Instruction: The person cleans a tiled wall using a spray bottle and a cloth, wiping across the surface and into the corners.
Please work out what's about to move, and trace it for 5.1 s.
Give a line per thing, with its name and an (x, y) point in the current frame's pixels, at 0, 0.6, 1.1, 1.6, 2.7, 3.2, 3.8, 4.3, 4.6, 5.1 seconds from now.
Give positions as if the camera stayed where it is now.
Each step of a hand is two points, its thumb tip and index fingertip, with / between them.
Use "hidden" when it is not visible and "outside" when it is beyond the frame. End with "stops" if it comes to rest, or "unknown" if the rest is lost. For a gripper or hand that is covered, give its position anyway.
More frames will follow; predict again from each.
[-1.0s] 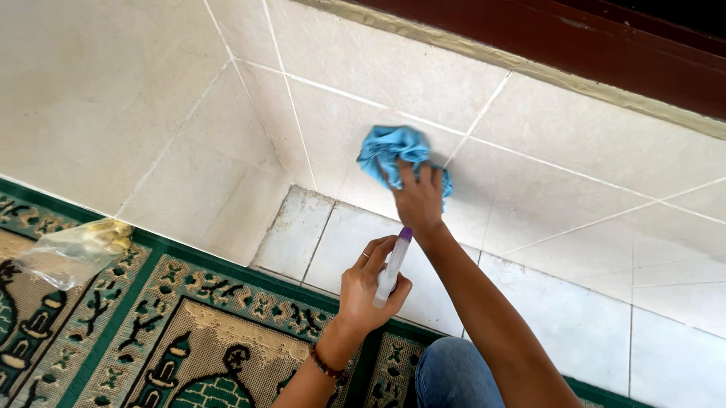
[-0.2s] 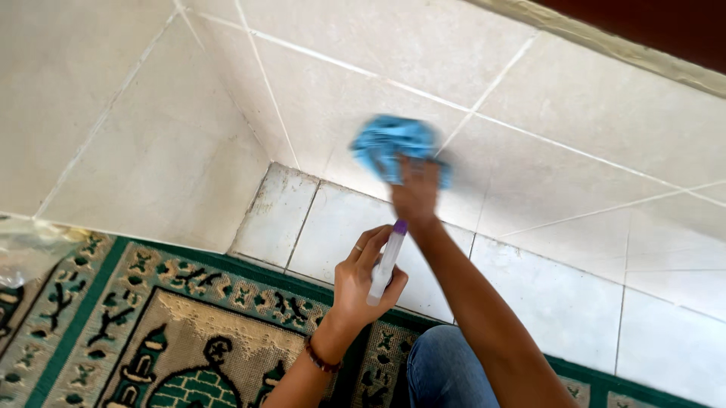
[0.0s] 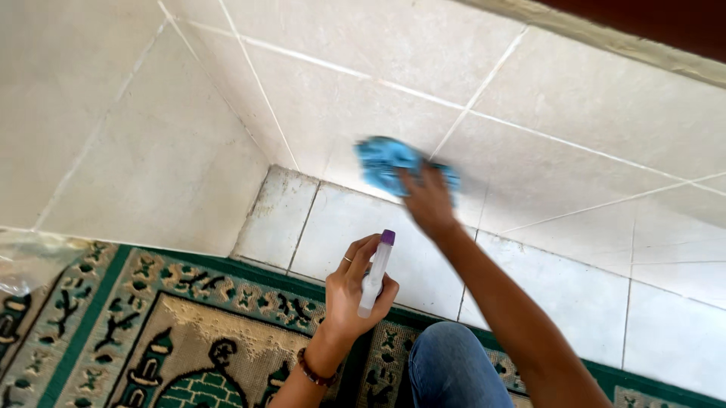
blue cloth: (399, 167) (407, 180) (522, 239) (418, 204) (578, 252) (448, 210) (470, 215) (591, 258) (426, 202) (612, 187)
spray bottle with purple nozzle: (375, 275) (381, 274) (380, 272) (369, 286) (397, 287) (403, 297) (426, 296) (419, 297) (410, 302) (384, 281)
left hand: (385, 272)/(379, 236) (392, 274)/(385, 233) (392, 272)/(383, 232) (380, 279)/(374, 242) (407, 278)/(409, 245) (417, 285)/(419, 254) (440, 288)/(443, 260) (434, 290)/(437, 261) (426, 294)/(428, 265) (399, 274)/(399, 244)
right hand: (413, 195)/(403, 179) (410, 202)/(404, 191) (514, 254)/(514, 248) (423, 226)/(425, 224) (570, 264)/(550, 248) (458, 234)/(453, 220) (475, 234)/(471, 220) (574, 271)/(569, 252) (442, 223)/(425, 211) (559, 187)/(581, 163)

